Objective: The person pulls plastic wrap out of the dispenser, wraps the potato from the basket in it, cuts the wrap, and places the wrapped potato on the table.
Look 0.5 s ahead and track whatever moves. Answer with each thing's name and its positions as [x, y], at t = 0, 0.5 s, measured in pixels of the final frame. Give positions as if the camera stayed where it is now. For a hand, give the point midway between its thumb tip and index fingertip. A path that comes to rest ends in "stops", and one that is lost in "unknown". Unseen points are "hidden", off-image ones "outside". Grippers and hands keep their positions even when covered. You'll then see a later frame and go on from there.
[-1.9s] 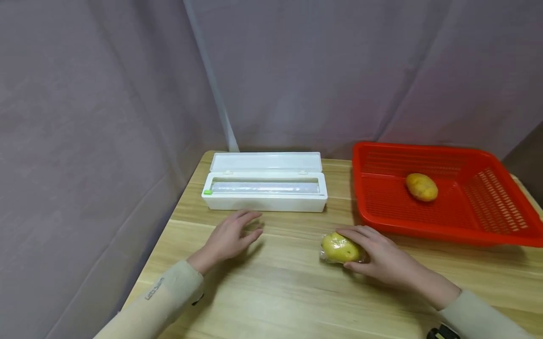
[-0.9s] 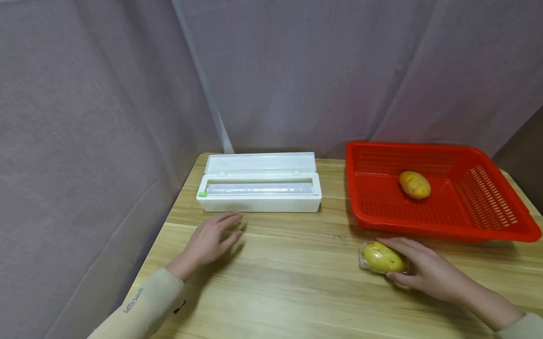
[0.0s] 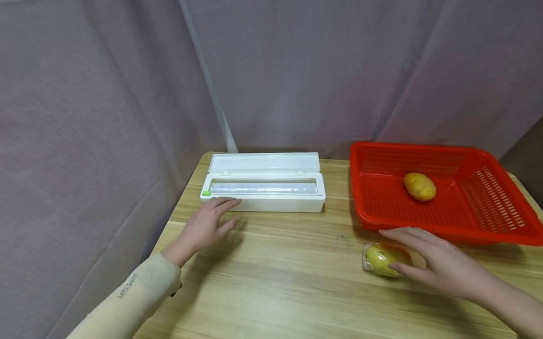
left hand: [250, 209] [239, 189]
right hand: [391, 251] [346, 213]

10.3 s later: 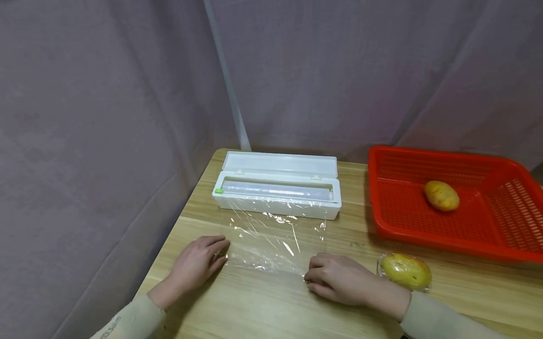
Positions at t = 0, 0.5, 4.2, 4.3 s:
golden-yellow potato: [441, 196] [441, 196] hidden [426, 173]

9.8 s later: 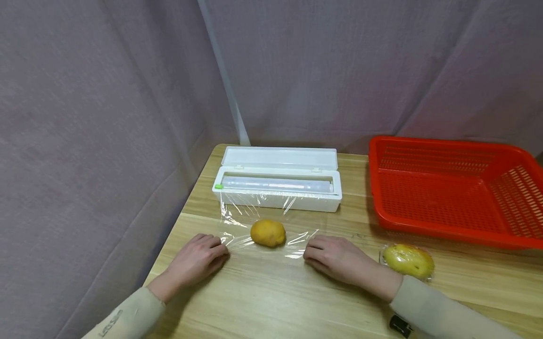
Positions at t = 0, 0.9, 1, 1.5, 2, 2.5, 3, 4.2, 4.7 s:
golden-yellow potato: [268, 233] [268, 230] [268, 230] [269, 220] stops
clear plastic wrap sheet: [270, 230] [268, 221] [268, 221] [269, 217] stops
left hand: [237, 255] [233, 235] [234, 233] [234, 224] [240, 219] [269, 216] [272, 214] stops
right hand: [315, 259] [312, 237] [312, 234] [314, 224] [315, 220] [315, 220] [317, 219] [290, 229] [289, 226]

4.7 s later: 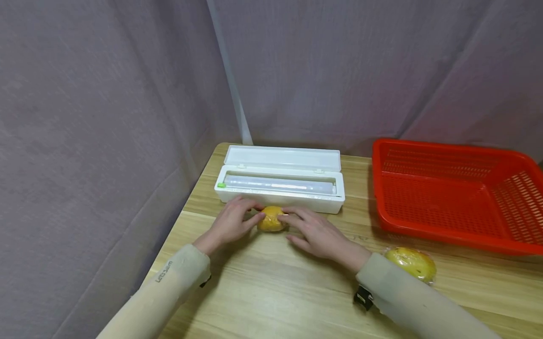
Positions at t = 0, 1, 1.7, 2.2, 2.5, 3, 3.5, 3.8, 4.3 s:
golden-yellow potato: [272, 218] [269, 219] [268, 218] [269, 215] [268, 215] [268, 214] [269, 209] [268, 207] [267, 203]
clear plastic wrap sheet: [274, 214] [270, 214] [270, 214] [271, 211] [270, 211] [270, 210] [270, 207] [270, 205] [268, 202]
left hand: [274, 212] [269, 211] [269, 221] [271, 216] [271, 215] [271, 214] [274, 210] [273, 206] [271, 201]
right hand: [291, 227] [283, 222] [282, 220] [282, 213] [282, 214] [282, 213] [287, 208] [285, 210] [283, 204]

